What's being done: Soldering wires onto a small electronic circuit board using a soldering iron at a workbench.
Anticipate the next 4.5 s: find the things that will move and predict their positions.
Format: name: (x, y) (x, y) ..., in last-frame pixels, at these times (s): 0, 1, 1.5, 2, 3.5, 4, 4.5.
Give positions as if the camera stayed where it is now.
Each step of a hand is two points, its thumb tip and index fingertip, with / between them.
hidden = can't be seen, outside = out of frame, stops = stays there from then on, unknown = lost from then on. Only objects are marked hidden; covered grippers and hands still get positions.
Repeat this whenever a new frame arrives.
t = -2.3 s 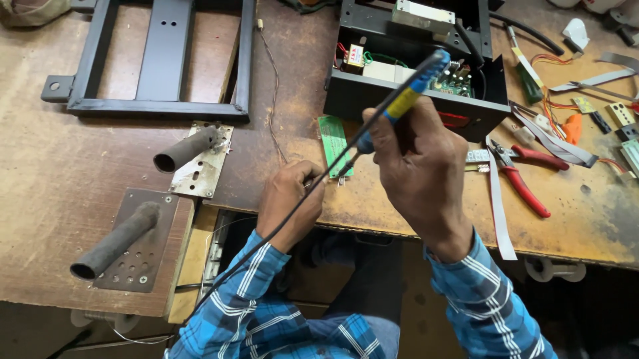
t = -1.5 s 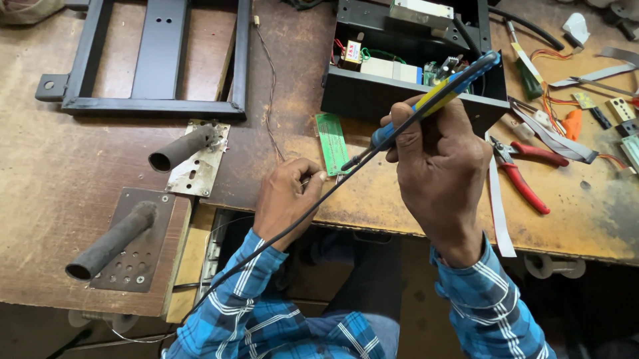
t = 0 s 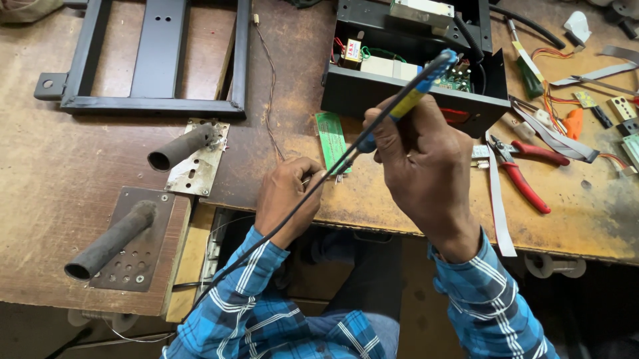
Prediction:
blue and yellow soldering iron: (397, 112) (411, 99) (409, 98) (409, 99) (398, 98) (402, 95) (403, 96)
right hand: (372, 113)/(380, 108) (387, 99)/(395, 102) (385, 99)/(392, 103) (384, 101)/(392, 102) (371, 102)/(386, 108) (376, 98)/(390, 104) (381, 97)/(392, 104)

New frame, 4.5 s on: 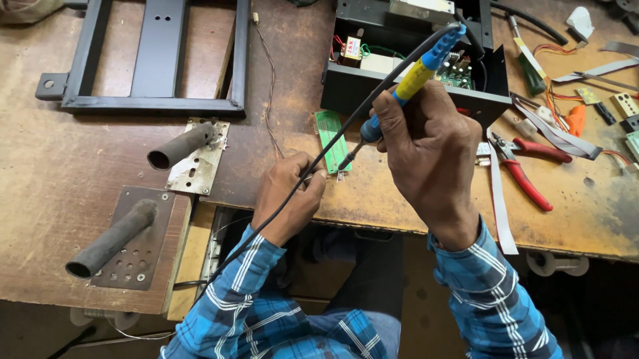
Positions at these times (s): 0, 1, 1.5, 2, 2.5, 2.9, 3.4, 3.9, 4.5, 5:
blue and yellow soldering iron: (402, 94) (421, 105) (412, 103) (407, 100) (395, 102) (404, 94) (406, 97) (403, 94) (407, 91) (413, 89)
right hand: (380, 95)/(391, 102) (399, 102)/(404, 105) (387, 103)/(398, 101) (383, 100)/(395, 102) (371, 105)/(383, 105) (380, 94)/(386, 97) (383, 96)/(392, 104) (382, 92)/(390, 103) (386, 90)/(394, 102) (388, 89)/(394, 100)

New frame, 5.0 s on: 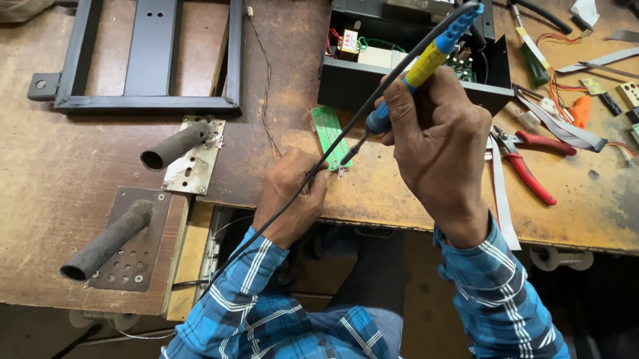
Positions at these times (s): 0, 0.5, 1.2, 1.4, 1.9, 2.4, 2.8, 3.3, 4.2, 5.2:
blue and yellow soldering iron: (411, 82) (428, 88) (449, 113) (445, 112) (421, 111) (426, 111) (450, 111) (455, 111) (437, 104) (417, 102)
right hand: (385, 82)/(392, 93) (408, 83)/(414, 93) (436, 107)/(431, 112) (428, 107)/(426, 109) (402, 108)/(406, 108) (407, 108)/(408, 109) (433, 108)/(429, 115) (439, 109)/(434, 115) (418, 102)/(419, 102) (392, 101)/(400, 97)

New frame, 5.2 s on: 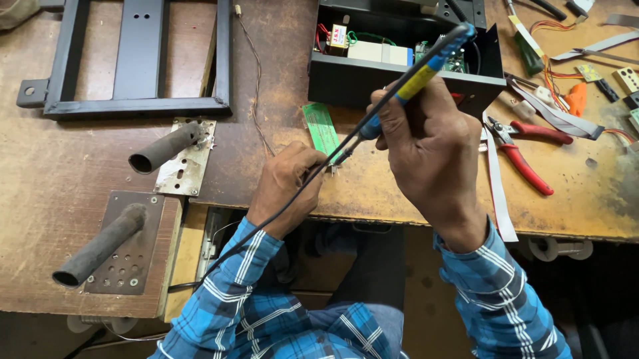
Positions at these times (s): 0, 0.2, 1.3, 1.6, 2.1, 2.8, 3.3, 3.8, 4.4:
blue and yellow soldering iron: (403, 96) (386, 86) (404, 98) (406, 95) (405, 91) (397, 93) (385, 88) (381, 84) (394, 84)
right hand: (378, 96)/(387, 92) (364, 88)/(376, 89) (375, 103)/(386, 96) (379, 102)/(388, 96) (376, 97)/(390, 97) (371, 95)/(384, 97) (360, 94)/(375, 94) (355, 93)/(365, 95) (366, 94)/(375, 91)

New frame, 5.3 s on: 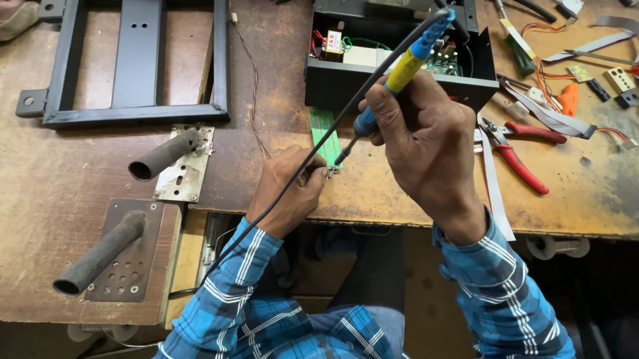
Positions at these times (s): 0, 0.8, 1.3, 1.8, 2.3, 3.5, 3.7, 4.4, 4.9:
blue and yellow soldering iron: (392, 86) (389, 86) (388, 87) (397, 85) (396, 85) (411, 90) (414, 93) (403, 99) (524, 173)
small green circuit board: (324, 138) (324, 138) (324, 138) (324, 138) (324, 138) (321, 139) (320, 139) (294, 152) (294, 152)
thin silver solder wire: (223, 233) (222, 233) (221, 233) (221, 235) (220, 238) (224, 234) (224, 233) (220, 244) (298, 239)
left hand: (321, 171)/(321, 165) (315, 169)/(316, 162) (315, 167)/(316, 163) (313, 164)/(312, 161) (305, 172)/(304, 165) (325, 186)/(321, 169) (323, 185)/(319, 175) (314, 177)/(311, 174) (402, 206)/(401, 202)
right hand: (367, 92)/(372, 98) (364, 94)/(373, 99) (364, 94)/(374, 98) (372, 92)/(378, 99) (373, 90)/(377, 100) (387, 93)/(390, 93) (390, 94)/(393, 98) (381, 103)/(386, 110) (522, 159)/(507, 171)

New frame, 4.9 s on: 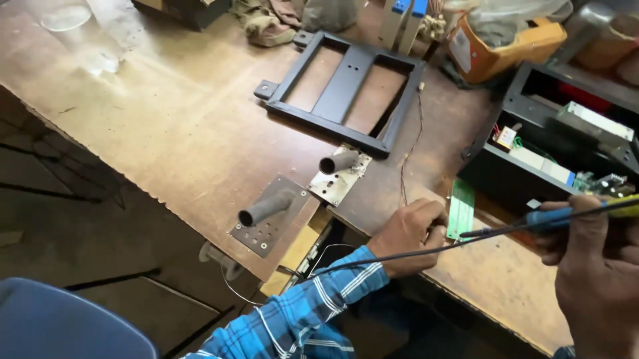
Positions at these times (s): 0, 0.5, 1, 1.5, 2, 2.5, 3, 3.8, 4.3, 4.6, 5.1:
blue and yellow soldering iron: (574, 212) (501, 130) (469, 130) (461, 129) (459, 128) (448, 126) (442, 124) (429, 116) (414, 113) (418, 110) (437, 109)
thin silver solder wire: (332, 245) (270, 227) (256, 233) stops
left hand: (439, 228)/(439, 224) (372, 187)/(372, 179) (353, 183)/(355, 181) stops
right hand: (575, 198)/(554, 208) (493, 124)/(487, 131) (456, 128)/(453, 130) (449, 123)/(447, 131) (443, 122)/(441, 132) (435, 121)/(430, 131) (428, 119)/(427, 127) (403, 120)/(407, 123) (395, 117)/(401, 113) (399, 113)/(406, 115) (416, 112)/(418, 113)

